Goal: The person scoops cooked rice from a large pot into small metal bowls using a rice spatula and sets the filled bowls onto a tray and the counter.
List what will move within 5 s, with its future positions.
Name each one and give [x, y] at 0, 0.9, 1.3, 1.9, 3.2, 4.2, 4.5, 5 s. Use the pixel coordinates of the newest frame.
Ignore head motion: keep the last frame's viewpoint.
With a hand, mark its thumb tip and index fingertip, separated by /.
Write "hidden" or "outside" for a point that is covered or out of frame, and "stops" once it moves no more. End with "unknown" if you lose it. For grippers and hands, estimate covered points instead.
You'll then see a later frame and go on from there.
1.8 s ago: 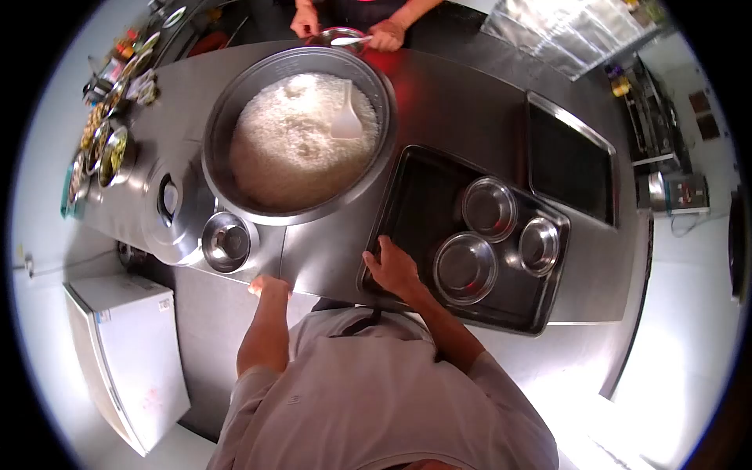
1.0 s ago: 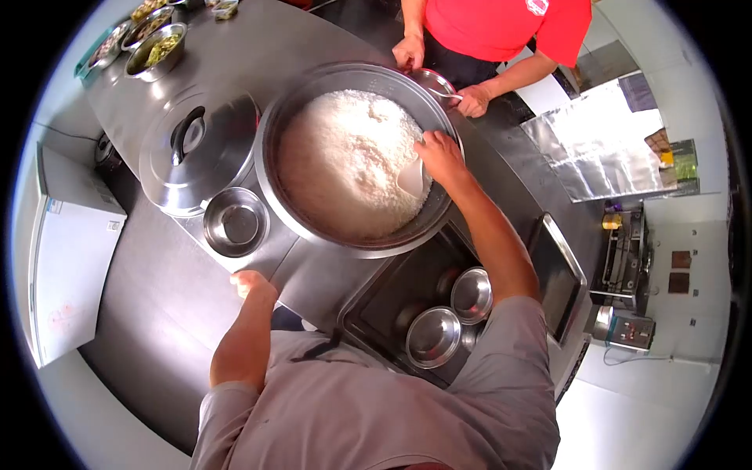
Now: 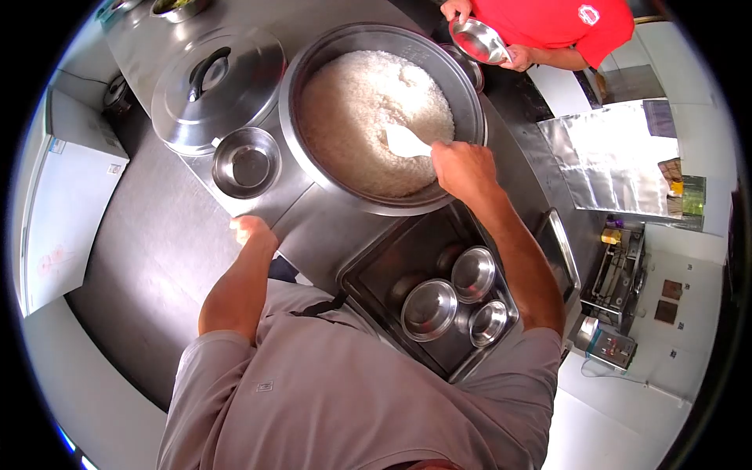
white rice spatula: [410, 143] [387, 151] [385, 159] [390, 144] [445, 319] [450, 206] [413, 177] [393, 172]
left hand: [234, 222]/[248, 225] [236, 223]/[245, 223] [238, 222]/[242, 223] [238, 222]/[249, 224] [253, 247]/[251, 238] [251, 215]/[250, 221] [238, 221]/[246, 226] [233, 222]/[247, 225]
right hand: [443, 156]/[446, 159] [398, 153]/[396, 157] [399, 160]/[399, 168] [412, 152]/[410, 159] [450, 342]/[452, 339] [472, 240]/[471, 235] [442, 187]/[443, 191] [405, 172]/[411, 176]

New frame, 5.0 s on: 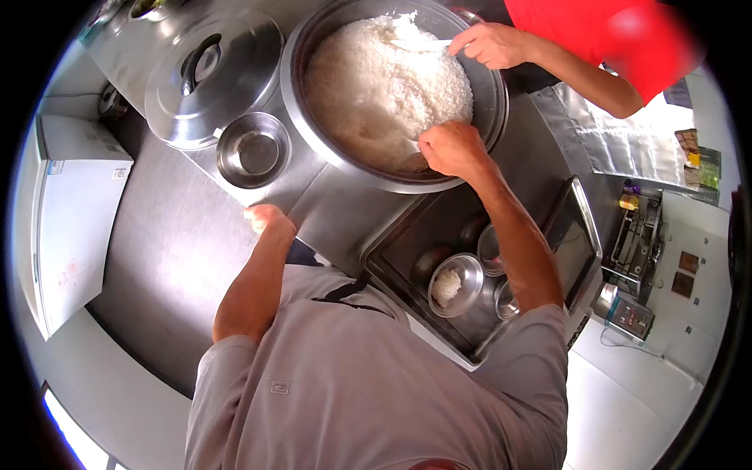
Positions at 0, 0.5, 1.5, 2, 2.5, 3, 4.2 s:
white rice spatula: [415, 146] [408, 146] [379, 140] [375, 132] [402, 115] [489, 209] [475, 290]
left hand: [247, 212]/[261, 212] [252, 214]/[261, 211] [248, 212]/[261, 211] [247, 211]/[258, 212] [250, 213]/[261, 211] [281, 231]/[270, 219] [255, 196]/[262, 193]
right hand: [428, 146]/[434, 150] [428, 149]/[432, 153] [401, 138]/[405, 142] [397, 129]/[404, 133] [429, 120]/[427, 121] [511, 225]/[502, 222] [467, 327]/[476, 310]

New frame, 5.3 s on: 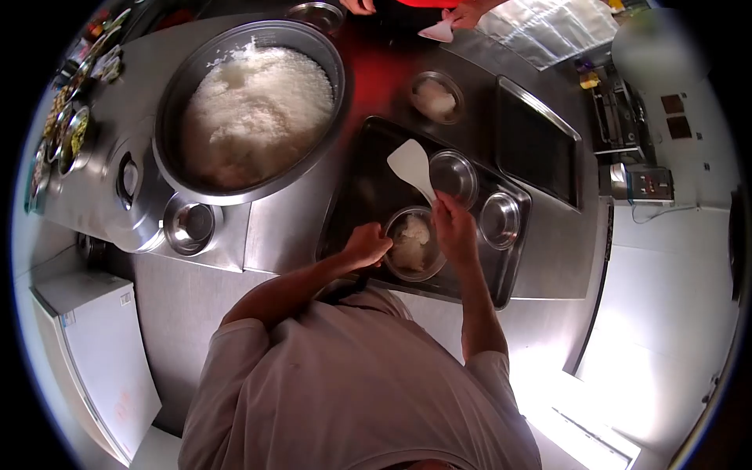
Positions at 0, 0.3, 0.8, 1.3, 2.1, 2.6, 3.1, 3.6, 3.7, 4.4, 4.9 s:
white rice spatula: [414, 168] [328, 121] [274, 126] [273, 136] [258, 143] [253, 143] [250, 141] [281, 113] [308, 106] [492, 185] [485, 187]
wide steel bowl: [414, 243] [392, 236] [405, 231] stops
left hand: [387, 241]/[380, 245] [361, 229]/[351, 223] [340, 223]/[315, 195] [357, 223]/[329, 191] [228, 202]/[241, 197] [229, 201]/[248, 195] [245, 201]/[264, 197] [350, 190]/[347, 187] [358, 189]/[354, 186] [421, 181]/[415, 176] [440, 174]/[432, 175]
right hand: [435, 204]/[433, 195] [368, 140]/[365, 132] [293, 112]/[302, 114] [278, 129]/[281, 132] [260, 135]/[268, 138] [255, 137]/[265, 141] [260, 128]/[261, 135] [302, 101]/[305, 114] [336, 94]/[330, 106] [504, 197]/[504, 192] [488, 218]/[489, 208]

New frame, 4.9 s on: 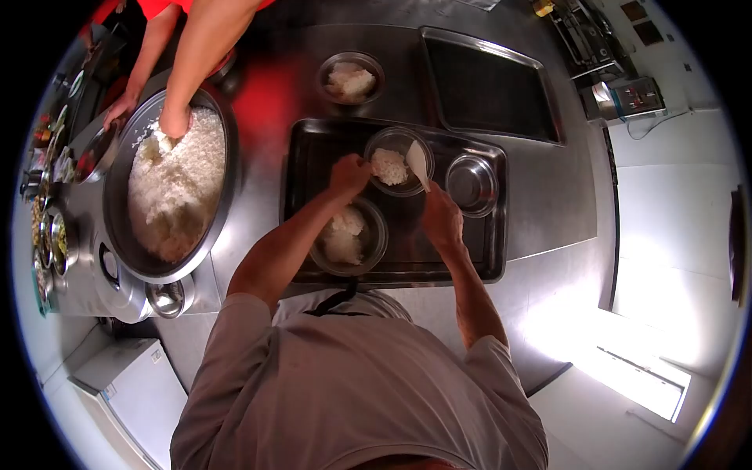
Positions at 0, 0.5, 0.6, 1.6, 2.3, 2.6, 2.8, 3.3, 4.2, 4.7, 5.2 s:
white rice spatula: [418, 163] [345, 147] [307, 148] [183, 194] [194, 206] [190, 212] [180, 212] [191, 167] [339, 151] [346, 167] [331, 176]
medium steel bowl: [397, 162] [347, 164] [342, 169] [315, 173] [321, 174] [324, 178] [324, 175] [328, 168] [329, 162] stops
left hand: [368, 164]/[363, 167] [320, 167]/[312, 166] [315, 168]/[307, 165] [295, 184]/[286, 170] [298, 180]/[291, 168] [299, 176]/[298, 173] [298, 176]/[292, 167] stops
right hand: [431, 196]/[430, 185] [380, 176]/[378, 164] [348, 172]/[345, 160] [183, 182]/[189, 180] [196, 196]/[204, 198] [190, 201]/[193, 198] [183, 198]/[189, 200] [208, 149]/[211, 162] [362, 179]/[362, 166] [369, 200]/[369, 190] [344, 200]/[341, 185]

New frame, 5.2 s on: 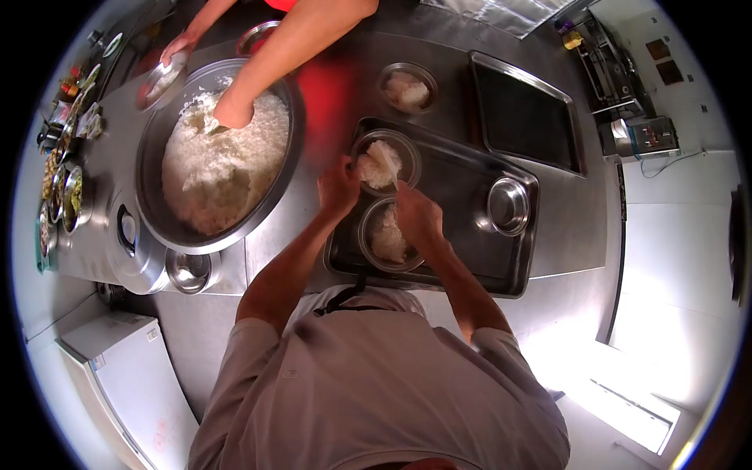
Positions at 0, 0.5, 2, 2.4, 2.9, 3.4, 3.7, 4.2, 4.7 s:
white rice spatula: [391, 173] [397, 156] [402, 168] [453, 172] [517, 216] [427, 152] [251, 174] [242, 178] [250, 180]
left hand: [358, 171]/[348, 160] [357, 170]/[347, 160] [355, 172]/[349, 161] [356, 174]/[350, 161] [354, 184]/[344, 169] [297, 235]/[288, 220] [245, 269]/[222, 257] [230, 244]/[191, 232] [234, 237]/[188, 225]
right hand: [401, 197]/[400, 183] [407, 187]/[408, 183] [415, 188]/[406, 186] [465, 204]/[456, 203] [512, 237]/[512, 238] [452, 196]/[447, 184] [283, 166]/[286, 165] [250, 162]/[260, 157] [251, 167]/[260, 164]

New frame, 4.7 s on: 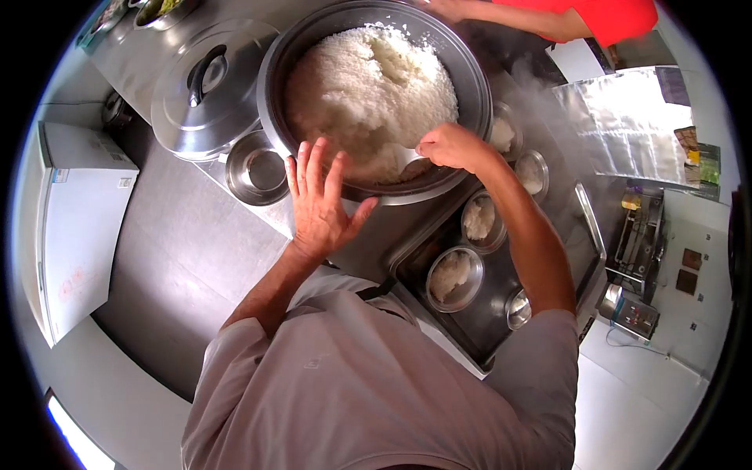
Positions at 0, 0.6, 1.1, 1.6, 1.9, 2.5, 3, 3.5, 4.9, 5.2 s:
white rice spatula: [405, 156] [378, 163] [381, 153] [427, 157] [501, 219] [540, 328] [529, 313] [528, 313] [379, 128] [365, 146]
left hand: [370, 201]/[340, 152] [372, 203]/[338, 153] [375, 206]/[337, 157] [376, 203]/[352, 161] [381, 204]/[358, 164] [382, 199]/[357, 160] [376, 196]/[345, 157] [381, 201]/[361, 164] [332, 201]/[287, 157] [335, 201]/[289, 157]
right hand: [420, 149]/[424, 151] [398, 161]/[401, 162] [405, 156]/[401, 162] [460, 170]/[451, 183] [514, 240]/[502, 241] [532, 341]/[529, 343] [508, 334]/[522, 327] [517, 331]/[528, 324] [394, 129]/[397, 127] [382, 149]/[382, 147]

